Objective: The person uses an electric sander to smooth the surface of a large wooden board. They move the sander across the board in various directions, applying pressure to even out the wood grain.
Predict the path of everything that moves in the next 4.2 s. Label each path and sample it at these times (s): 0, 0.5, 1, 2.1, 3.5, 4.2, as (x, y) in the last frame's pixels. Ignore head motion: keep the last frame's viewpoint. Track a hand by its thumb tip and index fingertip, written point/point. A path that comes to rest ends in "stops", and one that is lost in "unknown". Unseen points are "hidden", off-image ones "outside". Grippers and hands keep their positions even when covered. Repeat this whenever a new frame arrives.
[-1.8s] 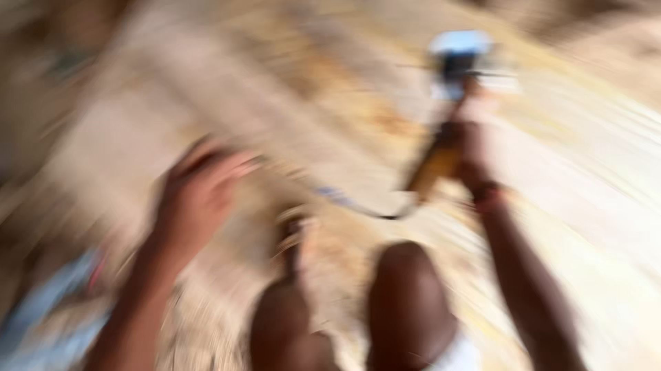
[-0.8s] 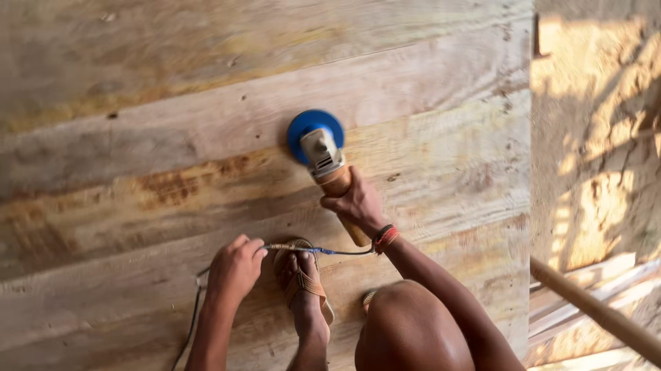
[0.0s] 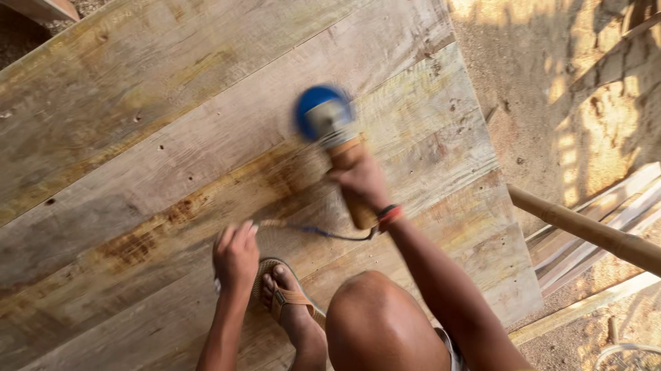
electric sander with blue disc: (342, 149) (396, 97) (329, 118) (381, 58) (173, 134) (117, 125)
black power cord with blue tape: (308, 229) (317, 201) (295, 222) (303, 196) (248, 247) (229, 233)
left hand: (255, 230)/(253, 224) (263, 208)/(260, 203) (247, 229)/(242, 226) (259, 224)/(257, 228) (214, 257)/(194, 265) (197, 253)/(193, 250)
right hand: (330, 177)/(345, 158) (378, 112)/(386, 100) (316, 143)/(332, 129) (366, 59)/(372, 51) (174, 165)/(181, 145) (121, 136)/(135, 114)

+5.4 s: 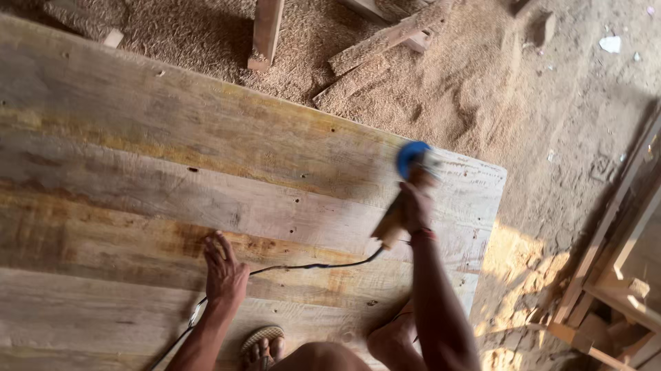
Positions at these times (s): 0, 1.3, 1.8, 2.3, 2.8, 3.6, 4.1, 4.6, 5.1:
electric sander with blue disc: (411, 191) (480, 189) (454, 176) (474, 194) (317, 156) (303, 211) (378, 211) (347, 157) (334, 152)
black power cord with blue tape: (308, 266) (370, 244) (364, 250) (370, 251) (261, 278) (266, 304) (276, 289) (280, 268) (279, 265)
left hand: (227, 276)/(223, 277) (326, 258)/(316, 246) (334, 256)/(324, 247) (333, 256)/(324, 249) (228, 282)/(214, 282) (237, 287)/(226, 274) (229, 278)/(228, 278) (233, 276)/(229, 279) (233, 267)/(231, 269)
right hand: (403, 181)/(408, 176) (473, 182)/(471, 181) (439, 178)/(442, 179) (461, 190)/(462, 190) (305, 181)/(325, 175) (292, 231)/(313, 219) (361, 208)/(365, 210) (331, 161)/(335, 158) (317, 153)/(326, 152)

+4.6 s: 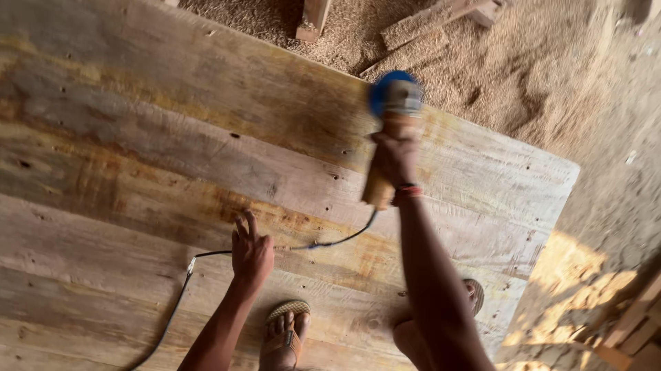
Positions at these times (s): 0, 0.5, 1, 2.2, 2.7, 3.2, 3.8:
electric sander with blue disc: (393, 136) (379, 128) (274, 173) (209, 130) (177, 119) (207, 121) (156, 112)
black power cord with blue tape: (310, 245) (309, 243) (273, 290) (212, 234) (195, 233) (202, 224) (192, 220)
left hand: (263, 248)/(259, 249) (264, 239)/(262, 240) (235, 289)/(228, 295) (10, 188)/outside (18, 187)/outside (17, 190)/outside (11, 188)/outside
right hand: (375, 138)/(379, 136) (360, 128)/(370, 128) (263, 188)/(273, 182) (213, 158)/(202, 137) (175, 147)/(185, 127) (212, 152)/(203, 137) (158, 140)/(168, 120)

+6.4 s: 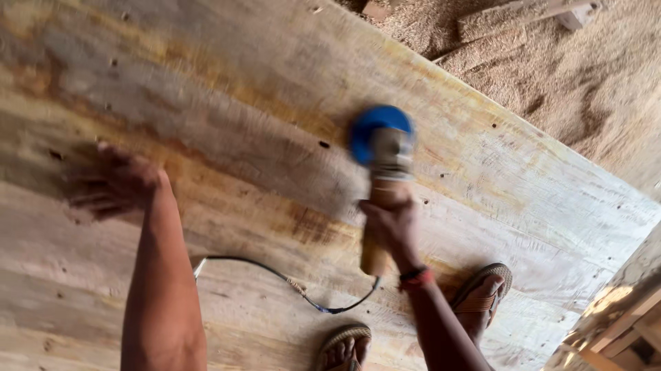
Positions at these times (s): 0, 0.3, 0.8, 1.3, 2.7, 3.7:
electric sander with blue disc: (386, 185) (362, 110) (434, 110) (339, 45) (268, 23) outside
black power cord with blue tape: (297, 289) (294, 250) (278, 229) (268, 212) (264, 196) (225, 147)
left hand: (93, 149)/(65, 176) (103, 142)/(65, 174) (107, 140)/(69, 169) (106, 148)/(70, 169) (108, 140)/(68, 170) (114, 140)/(76, 170)
right hand: (387, 195)/(397, 189) (340, 129)/(358, 116) (412, 105)/(420, 114) (343, 69)/(352, 66) (254, 56)/(272, 46) outside

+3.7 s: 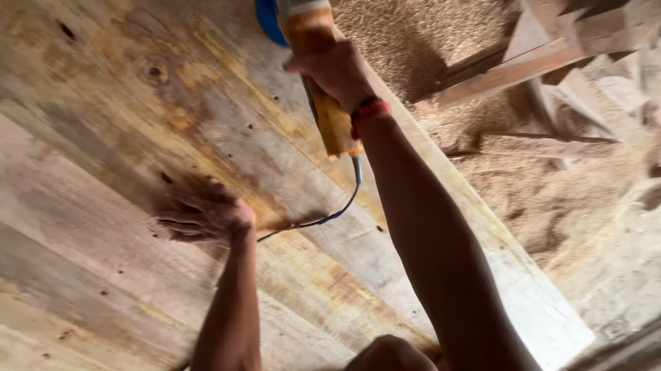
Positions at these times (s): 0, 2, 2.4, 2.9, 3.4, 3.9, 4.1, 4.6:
electric sander with blue disc: (314, 57) (546, 358) (546, 335) (576, 364) (542, 313) outside outside outside
black power cord with blue tape: (315, 222) (415, 366) outside outside outside outside outside outside
left hand: (215, 180)/(170, 193) (221, 186)/(171, 192) (458, 229)/(426, 211) (464, 235)/(439, 220) stops
right hand: (297, 79)/(306, 72) (543, 350)/(537, 351) (533, 337)/(533, 336) (576, 356)/(569, 355) (533, 322)/(531, 314) outside outside outside

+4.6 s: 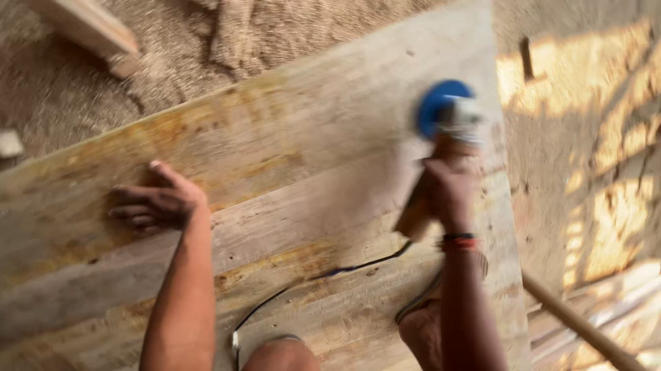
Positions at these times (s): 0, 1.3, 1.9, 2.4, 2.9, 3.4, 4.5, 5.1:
electric sander with blue disc: (446, 157) (481, 205) (477, 222) (363, 250) (375, 251) (403, 235) (309, 265) (436, 228)
black power cord with blue tape: (328, 273) (357, 298) (348, 302) (317, 337) (311, 341) (305, 327) (272, 334) (322, 318)
left hand: (154, 160)/(108, 191) (149, 162)/(112, 191) (151, 157)/(113, 187) (148, 161)/(110, 190) (149, 160)/(109, 189) (144, 170)/(90, 168) (155, 171)/(91, 167) (143, 168)/(87, 166)
right hand: (426, 157)/(428, 153) (462, 211)/(470, 199) (461, 228)/(468, 222) (344, 274)/(360, 256) (350, 271)/(370, 250) (378, 251)/(392, 239) (297, 298)/(321, 264) (412, 240)/(428, 230)

